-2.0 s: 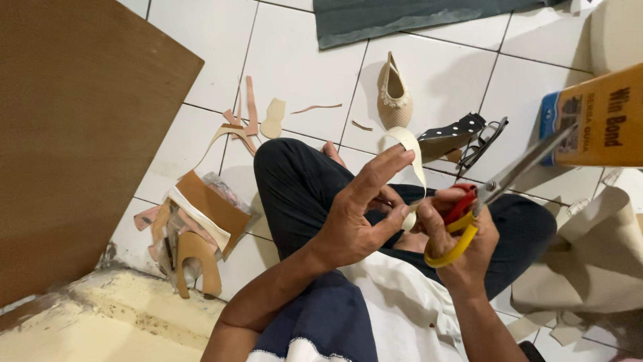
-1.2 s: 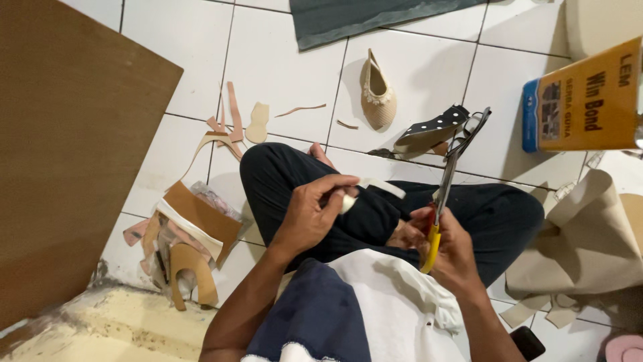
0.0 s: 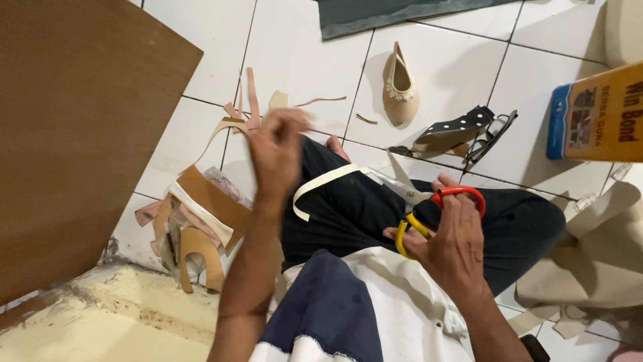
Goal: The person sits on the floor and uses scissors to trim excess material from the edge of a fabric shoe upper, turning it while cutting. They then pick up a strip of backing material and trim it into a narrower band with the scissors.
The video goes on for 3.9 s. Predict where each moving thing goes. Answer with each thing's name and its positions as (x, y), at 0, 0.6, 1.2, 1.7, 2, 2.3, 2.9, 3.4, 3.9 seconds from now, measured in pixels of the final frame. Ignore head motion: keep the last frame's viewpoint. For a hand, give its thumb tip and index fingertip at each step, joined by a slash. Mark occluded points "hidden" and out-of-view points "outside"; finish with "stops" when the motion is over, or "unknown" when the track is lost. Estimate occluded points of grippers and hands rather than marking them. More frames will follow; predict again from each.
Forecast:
scissors with red and yellow handles: (414, 198) (410, 181) (440, 192) (408, 208) (409, 197) (421, 191) stops
long cream backing strip: (328, 178) (328, 178) (328, 178) (328, 178) (328, 178) (328, 178) (328, 178) (328, 178) (345, 170)
small cream offcut sliver: (294, 155) (199, 125) stops
left hand: (296, 121)/(304, 125) (433, 243)/(446, 204) (434, 235)/(441, 220) (435, 261)/(442, 251) (418, 220)/(412, 221) (391, 189)/(390, 185) (402, 191)/(406, 180) (405, 188)/(410, 172) (352, 175)/(349, 153)
right hand: (395, 234)/(439, 187) (450, 223)/(374, 195) (435, 223)/(416, 199) (424, 254)/(385, 221) (404, 229)/(389, 214) (416, 210)/(436, 199) (431, 193)/(427, 195) (428, 181)/(427, 180) (454, 169)/(444, 189)

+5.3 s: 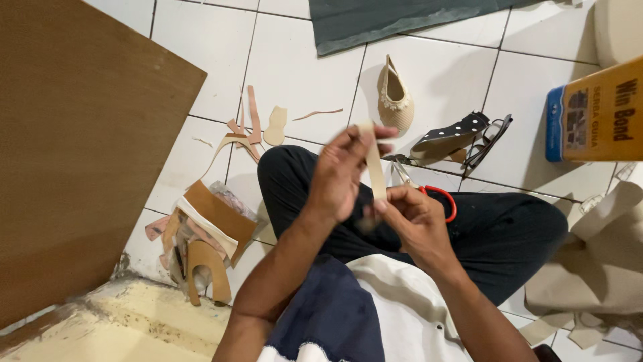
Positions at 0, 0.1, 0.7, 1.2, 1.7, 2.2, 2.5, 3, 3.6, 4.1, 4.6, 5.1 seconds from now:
scissors with red and yellow handles: (417, 189) (417, 189) (417, 189) (417, 189) (417, 189) (417, 189) (417, 189) (417, 189) (417, 189) (413, 191) (424, 216) (430, 193)
long cream backing strip: (376, 169) (368, 168) (362, 136) (419, 143) (435, 169) (448, 166) (416, 172) (372, 142) (365, 184) (344, 172) (352, 170) (371, 182)
left hand: (366, 138)/(379, 131) (340, 110)/(351, 109) (264, 112)/(261, 110) (295, 205)/(302, 201) (352, 270)/(353, 238) (340, 289)/(344, 258) (357, 292)/(364, 253) (248, 177)/(245, 157) (368, 193)/(370, 161) (350, 182)/(335, 138) (357, 186)/(341, 134) (379, 202)/(370, 149)
right hand: (379, 206)/(377, 204) (387, 217)/(383, 214) (484, 164)/(482, 165) (548, 79)/(540, 84) (526, 54)/(521, 59) (562, 24)/(552, 34) (492, 57)/(491, 55) (491, 112)/(490, 101) (386, 203)/(385, 191) (417, 211)/(424, 191) (412, 231)/(407, 228) (395, 213)/(398, 216)

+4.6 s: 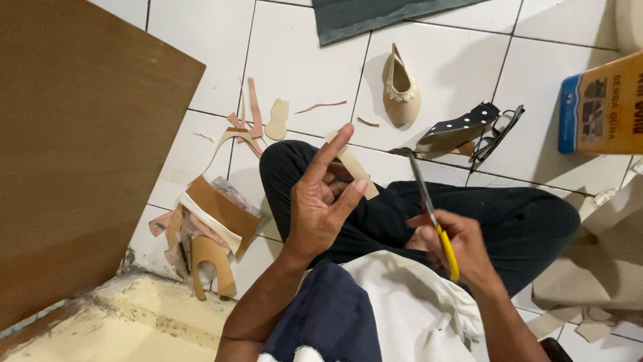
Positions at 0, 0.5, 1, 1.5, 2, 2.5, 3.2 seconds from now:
scissors with red and yellow handles: (431, 213) (439, 192) (431, 200) (420, 219) (410, 238) (412, 241) (417, 249)
long cream backing strip: (356, 169) (377, 181) (370, 170) (375, 174) (369, 167) (375, 174) (376, 181)
left hand: (362, 184)/(345, 130) (385, 202)/(375, 146) (380, 193)/(364, 132) (381, 191)/(368, 131) (383, 197)/(367, 133) (383, 200)/(367, 130) (383, 206)/(368, 139)
right hand: (419, 228)/(413, 225) (401, 211)/(404, 215) (407, 218)/(396, 209) (406, 235)/(397, 227) (407, 267)/(391, 236) (411, 267)/(392, 235) (415, 276)/(387, 230)

